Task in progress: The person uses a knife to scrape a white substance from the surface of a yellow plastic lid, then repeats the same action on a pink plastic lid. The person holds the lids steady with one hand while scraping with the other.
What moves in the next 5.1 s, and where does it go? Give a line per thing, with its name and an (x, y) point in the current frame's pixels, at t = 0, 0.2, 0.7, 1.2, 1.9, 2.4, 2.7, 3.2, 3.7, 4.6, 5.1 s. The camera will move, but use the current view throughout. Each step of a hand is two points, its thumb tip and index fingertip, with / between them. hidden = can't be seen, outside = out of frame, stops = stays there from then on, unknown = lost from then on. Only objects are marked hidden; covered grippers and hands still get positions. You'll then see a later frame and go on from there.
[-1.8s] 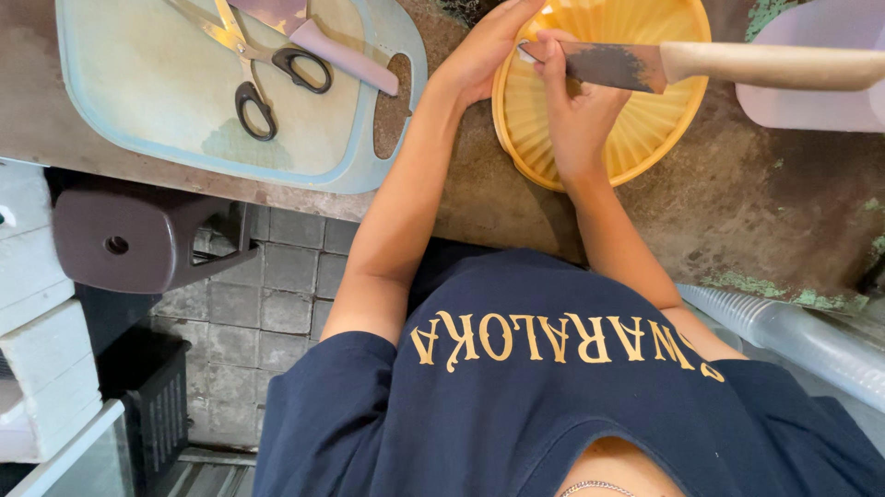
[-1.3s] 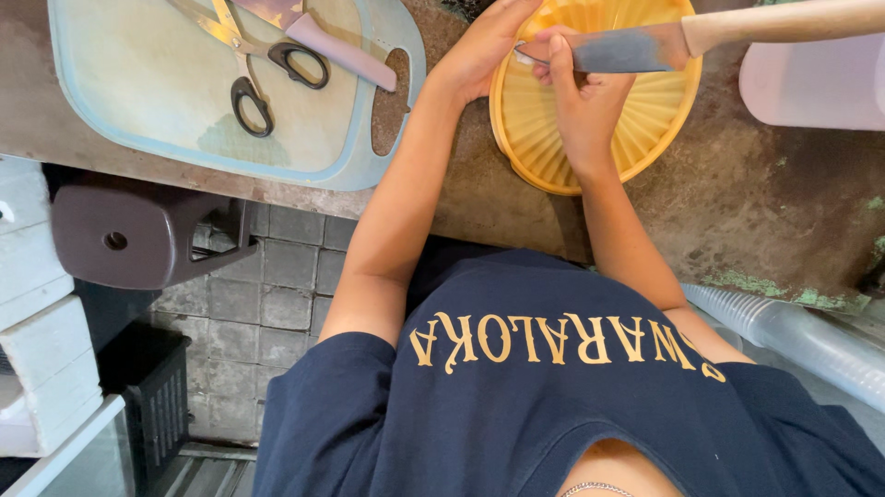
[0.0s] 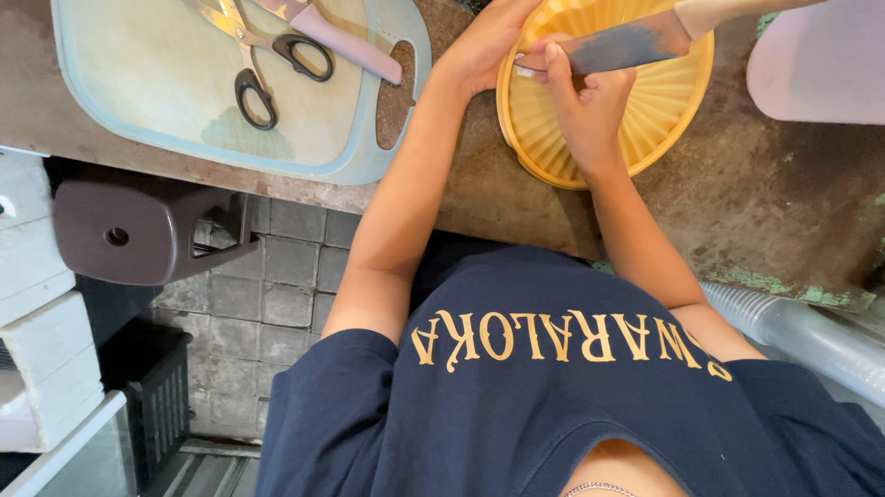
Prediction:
kitchen knife with cream handle: (680, 26) (678, 35) (708, 45) (673, 55) (690, 45) (673, 57) (665, 69) (668, 74) (661, 87) (666, 76) (676, 61)
small white wad: (524, 69) (525, 64) (527, 63) (528, 64) (535, 67) (531, 85) (531, 83) (527, 96) (530, 99) (529, 82) (533, 83)
left hand: outside/(563, 8) outside/(565, 7) outside/(568, 4) outside/(568, 9) outside/(574, 7) outside/(575, 9) outside/(570, 9) (556, 2)/(570, 11) (558, 5)/(573, 17) (555, 3)/(569, 17) (552, 1)/(570, 10)
right hand: (548, 44)/(535, 50) (554, 40)/(546, 38) (575, 42)/(561, 44) (555, 51)/(549, 43) (567, 45)/(556, 45) (554, 65)/(546, 64) (553, 66)/(548, 64) (551, 77)/(544, 74) (552, 88)/(544, 83) (553, 70)/(543, 67) (563, 61)/(550, 58)

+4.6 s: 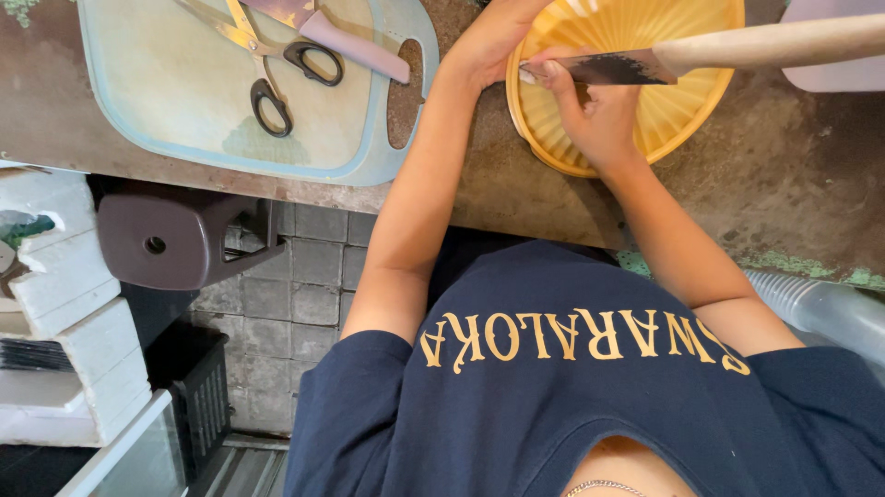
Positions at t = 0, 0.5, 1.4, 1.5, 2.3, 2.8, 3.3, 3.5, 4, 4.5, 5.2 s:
kitchen knife with cream handle: (669, 58) (678, 41) (662, 52) (647, 67) (654, 44) (641, 74) (651, 86) (647, 66) (662, 68) (653, 51) (648, 74)
small white wad: (527, 75) (530, 76) (522, 84) (518, 88) (520, 95) (519, 105) (523, 112) (520, 104) (519, 91) (525, 111) (525, 114)
left hand: outside/(571, 4) outside outside/(566, 8) outside/(567, 6) outside/(572, 12) (561, 6)/(573, 11) stops
right hand: (550, 61)/(541, 59) (559, 51)/(546, 49) (548, 63)/(537, 64) (540, 75)/(526, 72) (540, 75)/(532, 74) (539, 91)/(531, 92) (539, 97)/(528, 98) (543, 89)/(532, 91) (544, 77)/(534, 76) (542, 90)/(535, 91) (543, 99)/(534, 102)

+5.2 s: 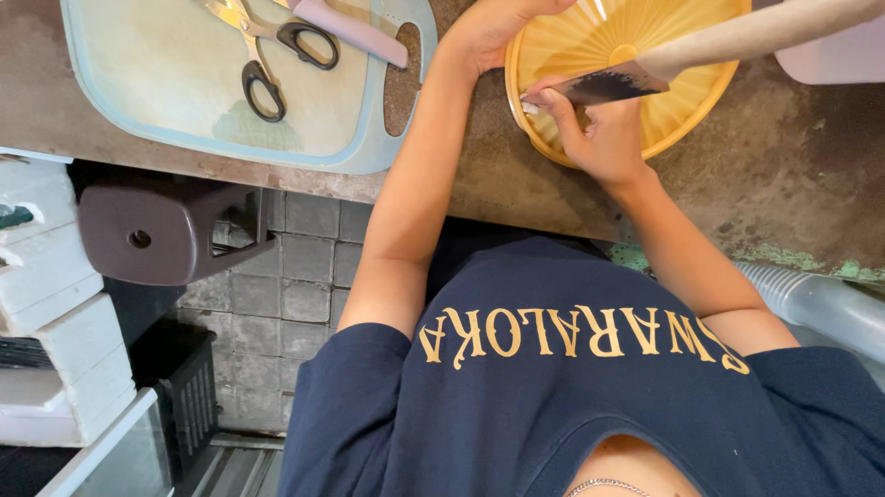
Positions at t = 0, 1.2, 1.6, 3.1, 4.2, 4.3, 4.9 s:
kitchen knife with cream handle: (657, 68) (629, 113) (698, 59) outside outside outside outside
round yellow ribbed plastic lid: (628, 52) (624, 45) (622, 37) (655, 17) (651, 21) stops
small white wad: (530, 106) (529, 109) (539, 57) outside (557, 1) stops
left hand: (565, 0)/(576, 2) outside outside outside outside outside outside
right hand: (548, 91)/(540, 94) (544, 101)/(533, 101) (568, 51)/(558, 52) outside outside/(593, 9) outside/(597, 2) (623, 9)/(602, 9)

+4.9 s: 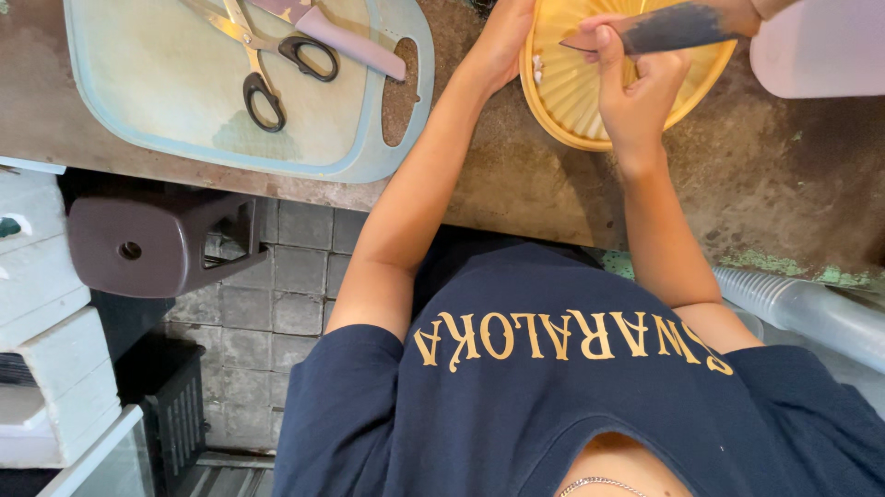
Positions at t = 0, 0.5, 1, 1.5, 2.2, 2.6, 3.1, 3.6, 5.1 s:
kitchen knife with cream handle: (737, 14) (719, 55) (684, 86) (698, 55) (671, 88) (676, 56) (672, 81) (675, 32) (677, 37)
small white wad: (536, 68) (540, 66) (539, 65) (538, 72) (533, 62) (536, 66) (541, 65) (533, 57) (538, 88)
left hand: outside outside outside outside/(563, 1) outside/(553, 3) outside/(560, 6) outside/(567, 7) outside/(562, 19) outside/(581, 2)
right hand: (603, 28)/(585, 28) (586, 54)/(575, 58) (574, 70)/(564, 70) (573, 64)/(564, 66) (556, 65)/(549, 65) (560, 61)/(553, 62) (569, 64)/(561, 64) (560, 54)/(552, 53) (566, 77)/(555, 81)

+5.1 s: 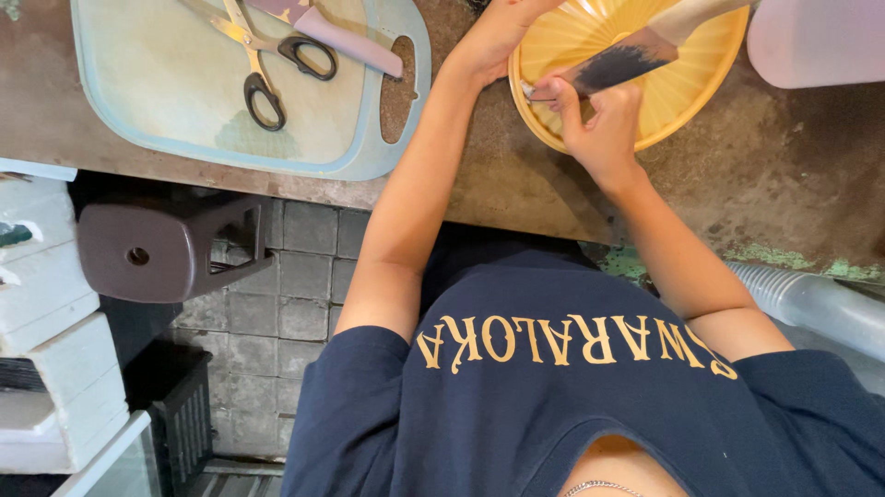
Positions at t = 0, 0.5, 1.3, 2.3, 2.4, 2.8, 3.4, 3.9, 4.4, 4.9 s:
kitchen knife with cream handle: (664, 34) (642, 48) (656, 36) (673, 50) (678, 43) (658, 70) (663, 62) (677, 23) (672, 29) (682, 20)
round yellow ribbed plastic lid: (628, 41) (626, 43) (621, 44) (635, 21) stops
small white wad: (528, 90) (529, 96) (530, 104) (530, 30) (530, 36) (531, 41) (534, 41) (534, 36) (534, 40) (533, 44)
left hand: outside/(570, 3) outside/(567, 5) outside outside outside outside stops
right hand: (555, 78)/(545, 82) (553, 83)/(545, 86) (547, 91)/(541, 96) (558, 35)/(549, 36) (558, 40)/(545, 44) (555, 50)/(546, 48) (560, 49)/(551, 50) (563, 37)/(550, 39) stops

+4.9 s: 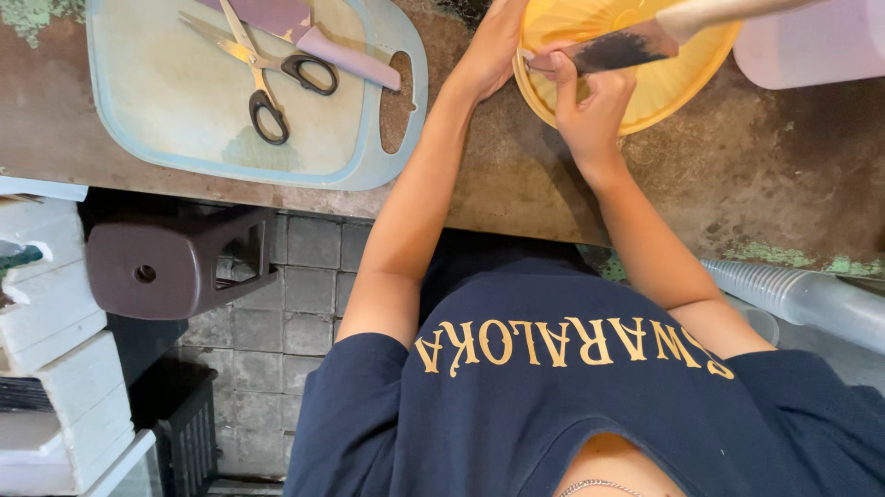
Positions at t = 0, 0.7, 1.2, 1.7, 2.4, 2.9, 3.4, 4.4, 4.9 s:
kitchen knife with cream handle: (669, 29) (659, 106) (698, 68) (647, 88) (667, 51) (663, 53) (646, 41) (663, 46) (677, 44)
round yellow ribbed plastic lid: (629, 26) (630, 26) (628, 27) (625, 25) (617, 35) (621, 43) stops
small white wad: (527, 54) (530, 54) (533, 53) (529, 49) (532, 51) (536, 62) (533, 69) stops
left hand: outside outside outside outside (524, 4)/(545, 11) (523, 7)/(546, 14) (534, 25)/(544, 29) (538, 17)/(550, 20) (540, 19)/(555, 25)
right hand: (557, 51)/(547, 54) (552, 72)/(545, 57) (574, 57)/(560, 48) (550, 59)/(542, 51) (552, 51)/(545, 48) (561, 65)/(550, 61) (558, 67)/(551, 68) (561, 77)/(573, 112) (567, 62)/(556, 64)

